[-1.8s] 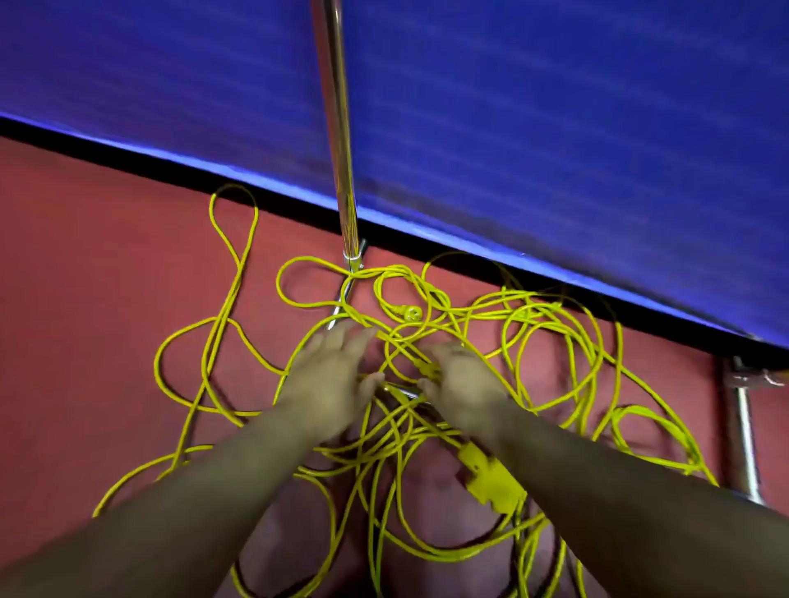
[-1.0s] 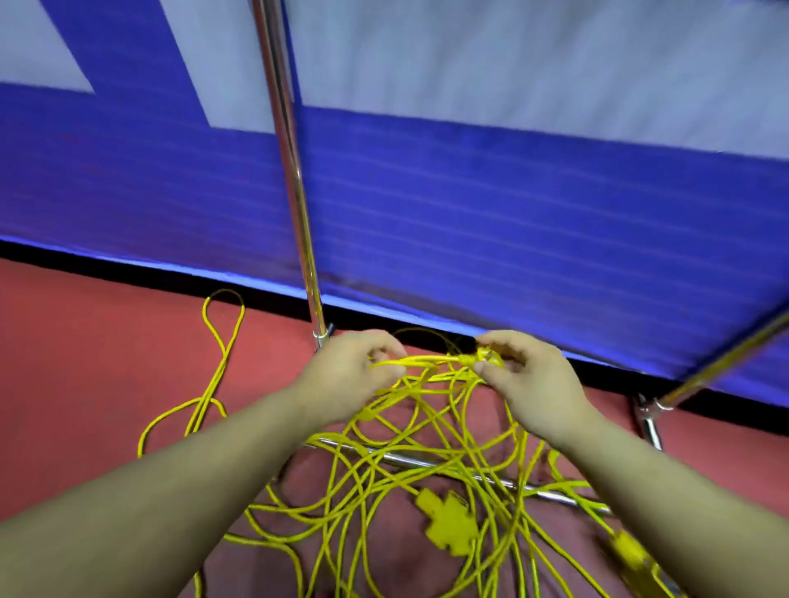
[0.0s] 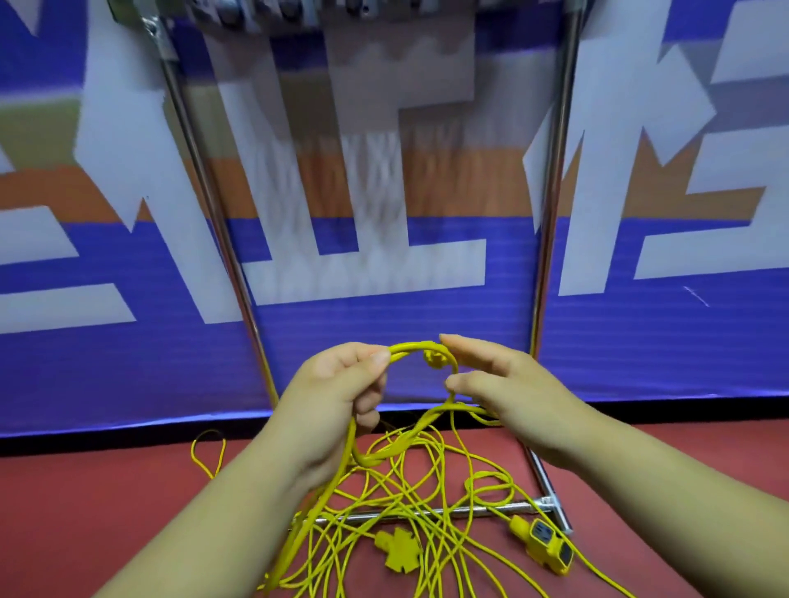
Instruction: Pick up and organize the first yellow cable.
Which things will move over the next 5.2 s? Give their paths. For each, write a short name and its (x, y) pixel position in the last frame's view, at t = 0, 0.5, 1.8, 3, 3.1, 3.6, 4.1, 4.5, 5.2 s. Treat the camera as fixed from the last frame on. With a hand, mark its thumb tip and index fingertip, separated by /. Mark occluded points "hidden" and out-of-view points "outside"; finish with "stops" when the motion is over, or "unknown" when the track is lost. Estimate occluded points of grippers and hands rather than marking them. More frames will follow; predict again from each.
yellow extension cable with plug: (417, 425) (403, 455) (399, 456) (402, 472) (403, 473) (421, 444) (416, 441) (439, 469) (426, 431)
left hand: (386, 358)/(388, 369) (370, 359)/(385, 349) (354, 364)/(371, 362) (336, 367)/(346, 363) (327, 374)/(331, 364) (374, 421)/(390, 384) (351, 371)/(351, 406) (324, 394)/(329, 359) (359, 367)/(378, 353)
right hand: (445, 382)/(436, 343) (454, 376)/(440, 376) (461, 363)/(449, 356) (445, 372)/(443, 361) (464, 359)/(459, 346) (483, 343)/(477, 330) (493, 334)/(487, 321) (486, 335)/(478, 318) (447, 384)/(450, 377)

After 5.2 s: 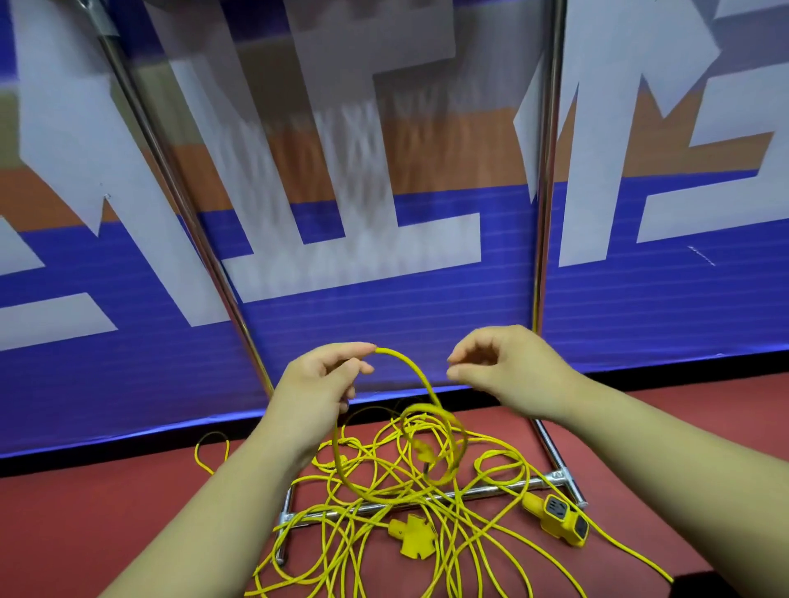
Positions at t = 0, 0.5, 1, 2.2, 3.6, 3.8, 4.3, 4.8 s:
yellow extension cable with plug: (432, 425) (411, 436) (432, 452) (439, 429) (418, 420) (427, 440) (434, 438) (416, 442)
left hand: (355, 363)/(373, 346) (343, 342)/(359, 324) (317, 350)/(329, 331) (351, 351)/(362, 346) (436, 441)/(436, 410) (402, 392)/(415, 406) (427, 417)/(430, 394) (355, 333)/(376, 323)
right hand: (450, 373)/(453, 366) (435, 411)/(422, 390) (442, 390)/(438, 392) (435, 375)/(427, 368) (427, 344)/(428, 345) (444, 327)/(433, 329) (427, 342)/(423, 337) (408, 484)/(392, 473)

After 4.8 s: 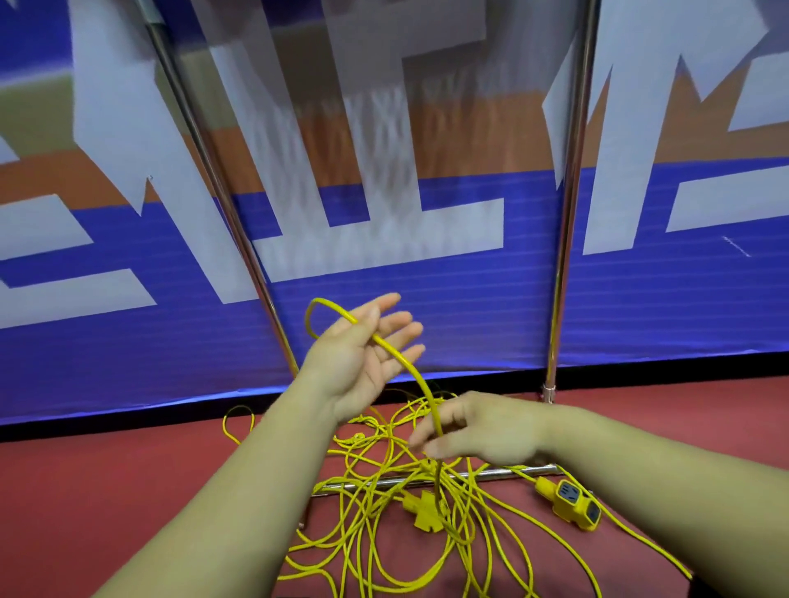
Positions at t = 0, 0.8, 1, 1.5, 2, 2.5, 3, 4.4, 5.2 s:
yellow extension cable with plug: (434, 413) (451, 413) (454, 412) (459, 415) (424, 416) (404, 414) (401, 412) (383, 376) (391, 410)
left hand: (379, 309)/(400, 300) (452, 400)/(465, 397) (411, 335)/(422, 327) (462, 427)/(477, 422) (412, 339)/(436, 346) (321, 292)/(339, 286) (308, 289)/(321, 278) (392, 346)/(396, 356) (415, 361)/(420, 396)
right hand: (426, 452)/(410, 442) (480, 298)/(466, 291) (457, 433)/(437, 415) (465, 314)/(458, 304) (485, 331)/(489, 328) (467, 363)/(453, 369) (394, 398)/(387, 375) (460, 367)/(461, 361) (441, 364)/(441, 359)

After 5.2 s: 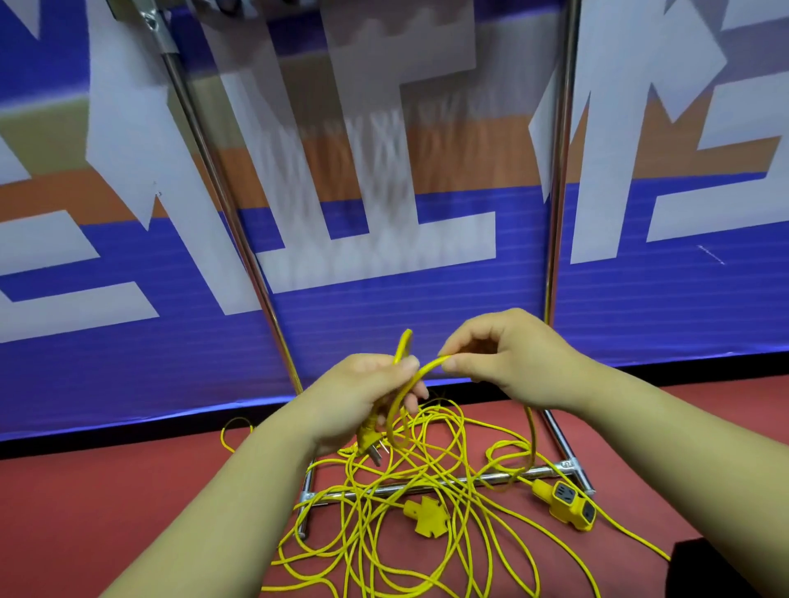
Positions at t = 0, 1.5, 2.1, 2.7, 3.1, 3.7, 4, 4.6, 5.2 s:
yellow extension cable with plug: (397, 407) (452, 415) (435, 409) (438, 425) (455, 413) (422, 364) (405, 347) (377, 366) (416, 366)
left hand: (418, 361)/(424, 393) (428, 372)/(432, 393) (387, 347)/(413, 357) (394, 344)/(389, 373) (440, 385)/(441, 372) (394, 328)/(401, 335) (353, 302)/(367, 308) (330, 311)/(335, 333) (412, 373)/(405, 383)
right hand: (442, 363)/(443, 359) (443, 351)/(446, 342) (467, 342)/(474, 337) (460, 338)/(470, 336) (448, 329)/(456, 322) (455, 365)/(460, 365) (420, 406)/(436, 391) (469, 340)/(463, 338) (438, 349)/(434, 349)

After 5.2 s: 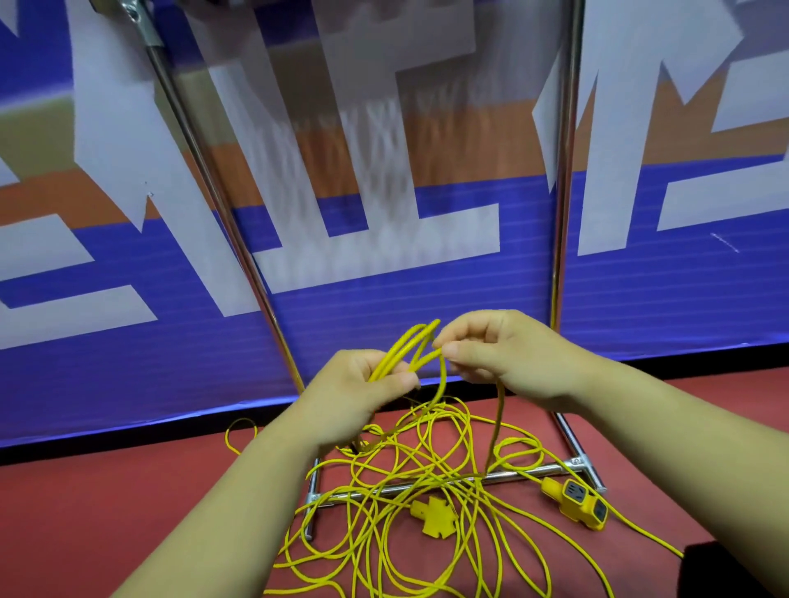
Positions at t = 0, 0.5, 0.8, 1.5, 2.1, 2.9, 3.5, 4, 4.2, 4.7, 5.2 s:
yellow extension cable with plug: (419, 370) (411, 376) (392, 390) (416, 394) (407, 403) (395, 395) (418, 399) (425, 391) (395, 365) (361, 355) (375, 402)
left hand: (415, 377)/(408, 387) (340, 320)/(358, 327) (336, 333)/(349, 354) (394, 341)/(398, 368) (379, 350)/(389, 370) (346, 329)/(347, 353) (405, 364)/(413, 375) (429, 373)/(421, 379) (373, 327)/(369, 333) (322, 316)/(319, 329) (320, 317)/(325, 340)
right hand: (442, 351)/(438, 351) (457, 349)/(459, 347) (465, 350)/(459, 348) (440, 376)/(436, 370) (445, 349)/(443, 348) (482, 353)/(486, 350) (452, 333)/(459, 332) (451, 319)/(462, 324) (435, 405)/(458, 388) (426, 382)/(435, 373) (454, 420)/(454, 418)

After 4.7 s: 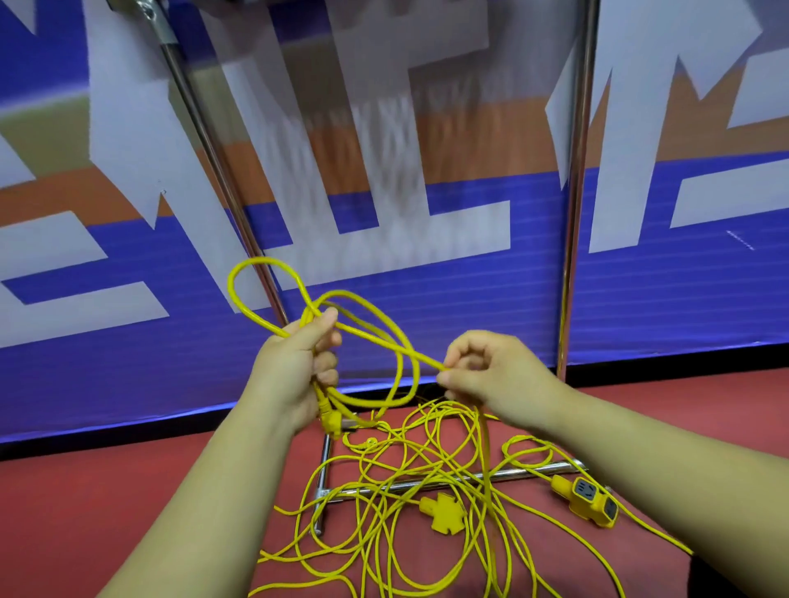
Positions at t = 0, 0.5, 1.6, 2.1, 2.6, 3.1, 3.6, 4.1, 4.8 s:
yellow extension cable with plug: (376, 351) (389, 397) (397, 360) (398, 399) (444, 410) (457, 418) (433, 441) (392, 443) (455, 416)
left hand: (337, 312)/(334, 325) (335, 313)/(340, 336) (329, 308)/(338, 318) (359, 338)/(365, 358) (432, 367)/(436, 386) (437, 352)/(433, 374) (440, 379)/(412, 413) (376, 375)/(356, 405) (465, 392)/(455, 403)
right hand: (441, 378)/(450, 370) (468, 416)/(467, 414) (496, 354)/(505, 343) (462, 390)/(460, 388) (457, 334)/(454, 333) (490, 331)/(492, 326) (476, 351)/(483, 345) (460, 383)/(447, 372) (457, 320)/(455, 311)

